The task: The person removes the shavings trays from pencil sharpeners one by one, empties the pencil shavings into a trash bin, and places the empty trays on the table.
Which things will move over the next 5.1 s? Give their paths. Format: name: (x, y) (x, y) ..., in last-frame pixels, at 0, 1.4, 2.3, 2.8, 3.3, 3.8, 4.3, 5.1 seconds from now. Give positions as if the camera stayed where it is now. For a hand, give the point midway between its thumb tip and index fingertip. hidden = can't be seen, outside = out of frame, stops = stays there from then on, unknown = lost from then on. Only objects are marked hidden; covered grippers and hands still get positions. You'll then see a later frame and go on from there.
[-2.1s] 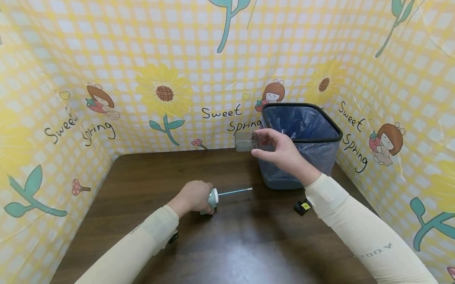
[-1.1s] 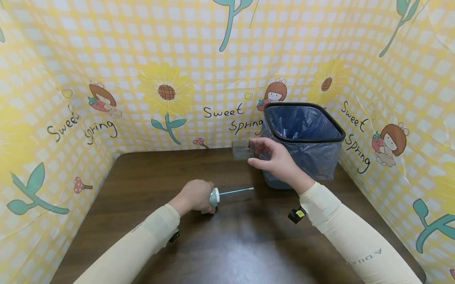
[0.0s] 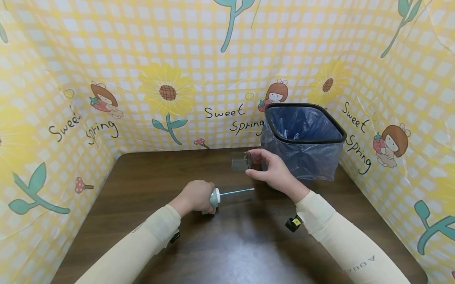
translucent gray shavings tray: (244, 162) (240, 174) (238, 182) (236, 188) (234, 193) (233, 196) (234, 200) (234, 205)
right hand: (240, 162) (237, 174) (234, 183) (232, 188) (231, 193) (230, 197) (230, 200) (229, 205)

